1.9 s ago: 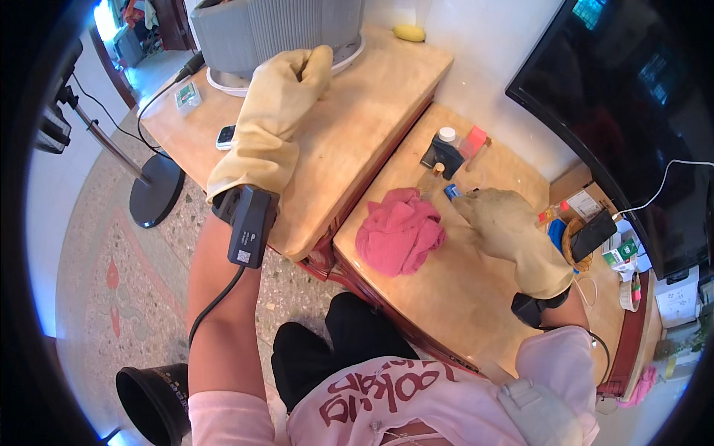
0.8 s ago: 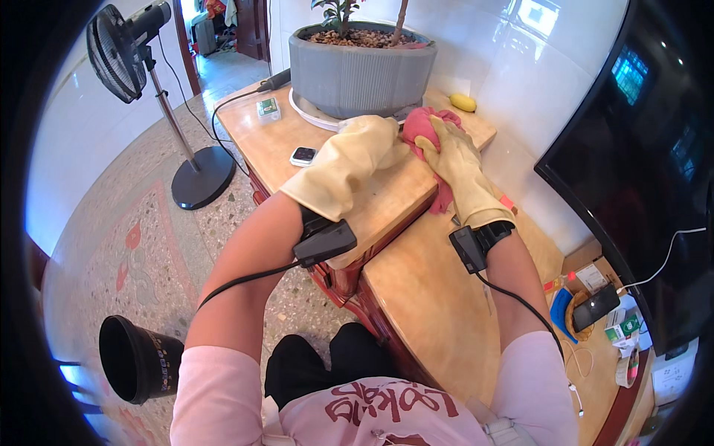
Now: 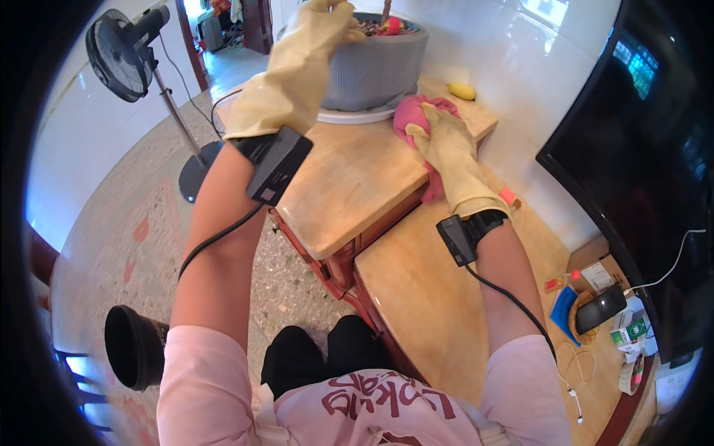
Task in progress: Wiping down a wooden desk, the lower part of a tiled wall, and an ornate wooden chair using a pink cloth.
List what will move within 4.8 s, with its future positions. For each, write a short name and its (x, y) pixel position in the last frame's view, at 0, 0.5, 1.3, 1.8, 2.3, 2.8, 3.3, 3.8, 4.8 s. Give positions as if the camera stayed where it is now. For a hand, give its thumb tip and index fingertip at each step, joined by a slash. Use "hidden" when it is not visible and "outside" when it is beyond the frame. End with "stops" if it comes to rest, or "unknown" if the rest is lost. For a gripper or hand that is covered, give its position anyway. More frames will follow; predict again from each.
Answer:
pink cleaning cloth: (418, 120) (384, 131) (290, 137) (320, 169) (330, 180) (391, 140) (395, 161) (427, 123) (512, 84)
small white device with dark screen: (298, 147) (301, 146) (243, 115) (283, 104) (268, 110) (288, 106) (277, 112) stops
left hand: (351, 8)/(347, 8) (315, 153)/(309, 127) (256, 99)/(250, 96) (295, 107)/(291, 88) (281, 110)/(274, 96) (301, 112)/(297, 93) (288, 118)/(287, 98) stops
right hand: (408, 125)/(428, 104) (376, 146)/(386, 119) (290, 140)/(296, 110) (341, 194)/(320, 153) (378, 172)/(340, 161) (430, 140)/(402, 122) (433, 145)/(410, 135) (452, 125)/(438, 113) (530, 70)/(528, 57)

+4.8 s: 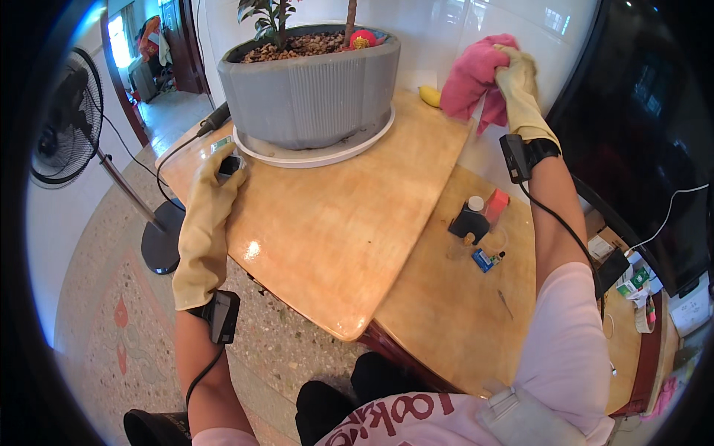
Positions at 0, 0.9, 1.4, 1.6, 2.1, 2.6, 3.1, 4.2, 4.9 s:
pink cleaning cloth: (474, 78) (412, 112) (422, 129) (382, 192) (412, 106) (418, 103) (398, 169) (248, 216) (327, 210)
small white device with dark screen: (230, 166) (225, 169) (229, 163) (230, 164) (229, 168) (226, 164) (230, 162) (219, 177) (219, 177)
yellow fruit: (431, 96) (394, 81) hidden hidden hidden hidden hidden hidden hidden
left hand: (244, 170)/(238, 144) (239, 172)/(231, 147) (243, 166)/(234, 141) (244, 169)/(236, 144) (244, 172)/(234, 146) (240, 170)/(231, 144) (241, 165)/(233, 140) (190, 172)/(193, 155) (321, 200)/(311, 164)
right hand: (493, 60)/(489, 47) (407, 110)/(414, 89) (430, 139)/(419, 120) (424, 200)/(389, 179) (417, 101)/(406, 83) (430, 101)/(431, 96) (417, 178)/(388, 167) (266, 228)/(241, 188) (478, 218)/(481, 195)

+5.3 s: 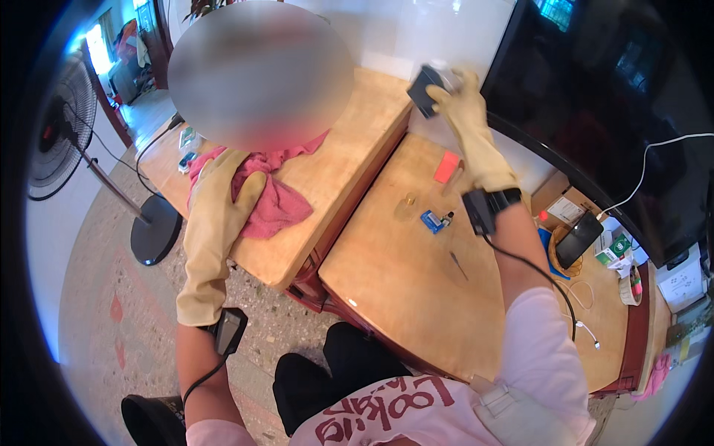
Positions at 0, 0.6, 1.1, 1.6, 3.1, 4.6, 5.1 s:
pink cleaning cloth: (266, 192) (266, 208) (267, 207) (271, 204) (269, 173) stops
dark square bottle with white cap: (428, 89) (402, 70) stops
small coral-pink box: (447, 167) (447, 167) (448, 164) (412, 82) (386, 79) stops
clear bottle with gold cap: (406, 207) (406, 207) (406, 207) (406, 207) (386, 104) (369, 80) (369, 80)
tiny green bottle with black cap: (447, 219) (447, 219) (447, 219) (447, 219) (447, 219) (374, 104) (375, 101)
right hand: (429, 89)/(451, 74) (422, 65)/(434, 54) (448, 162)/(452, 142) (403, 79)/(421, 63) (385, 93)/(394, 81) (370, 99)/(379, 101) (399, 98)/(406, 105)

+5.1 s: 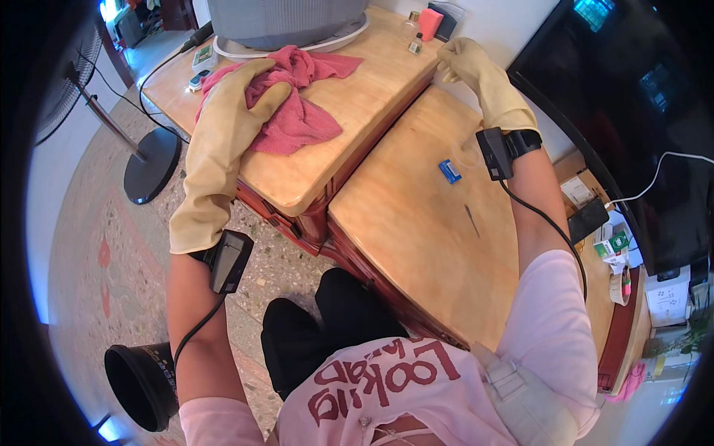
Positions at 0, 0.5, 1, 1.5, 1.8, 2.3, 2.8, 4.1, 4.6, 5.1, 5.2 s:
pink cleaning cloth: (290, 100) (288, 101) (293, 96) (286, 95) (370, 148) (436, 212) (415, 209) stops
small blue packet: (450, 171) (444, 163) (386, 44) (380, 42) stops
left hand: (284, 86)/(271, 58) (282, 84)/(271, 57) (283, 83)/(270, 57) (276, 87)/(268, 70) (378, 138)/(367, 116) (416, 212)/(416, 179) (297, 98)/(286, 80) (305, 112)/(296, 92) stops
right hand: (435, 46)/(441, 55) (448, 174)/(452, 163) (397, 38)/(411, 22) (488, 158)/(489, 148) (408, 217)/(412, 167) (463, 221)/(474, 210) (467, 206)/(467, 199) (398, 37)/(394, 25) (386, 39)/(383, 25) (465, 199)/(473, 191) (472, 210)/(477, 205)

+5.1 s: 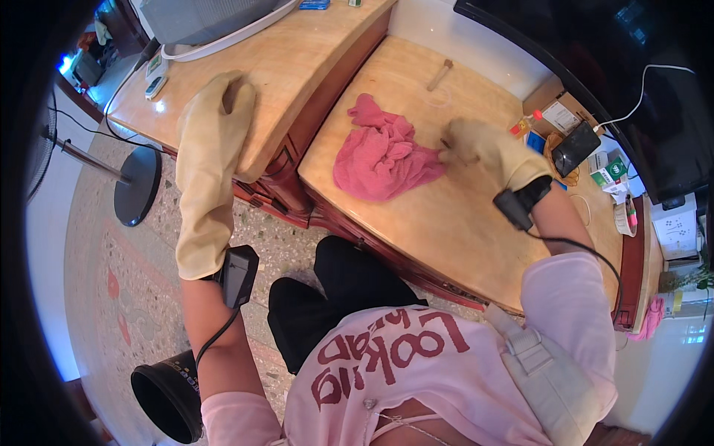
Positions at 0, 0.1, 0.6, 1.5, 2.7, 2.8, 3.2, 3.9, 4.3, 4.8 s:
pink cleaning cloth: (382, 154) (382, 154) (382, 154) (382, 154) (382, 154) (382, 154) (373, 129) (379, 181) (511, 200) (397, 209)
thin metal tool: (462, 157) (462, 157) (462, 157) (443, 134) (331, 11) (346, 8) stops
right hand: (446, 141)/(453, 132) (456, 152)/(460, 146) (470, 119)/(468, 119) (450, 133)/(448, 128) outside (377, 21)/(372, 0) (383, 157)/(370, 125) (382, 234)/(373, 192) (483, 231)/(501, 193) (376, 246)/(381, 210)

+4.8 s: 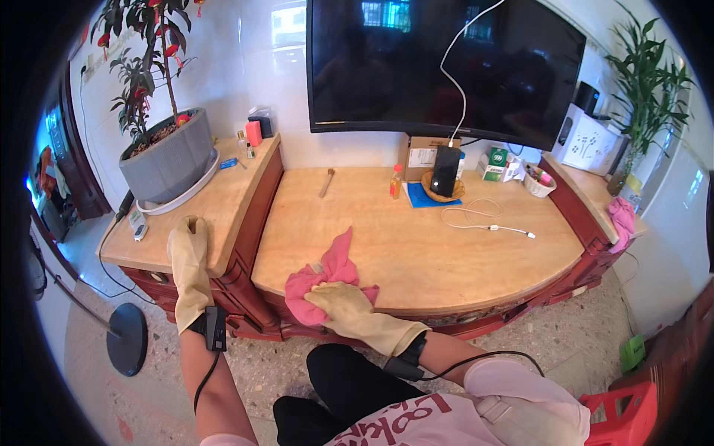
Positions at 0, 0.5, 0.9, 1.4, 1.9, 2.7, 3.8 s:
pink cleaning cloth: (324, 281) (402, 245) (341, 257) (351, 254) (360, 256) stops
left hand: (199, 217)/(196, 217) (203, 217)/(202, 219) (200, 221)/(196, 218) (208, 245)/(201, 240) (265, 385)/(266, 376) (289, 288)/(288, 290) (358, 357)/(348, 360)
right hand: (323, 315)/(314, 288) (398, 263)/(411, 225) (351, 284)/(345, 248) (366, 292)/(355, 259) (521, 422)/(524, 421) outside unknown

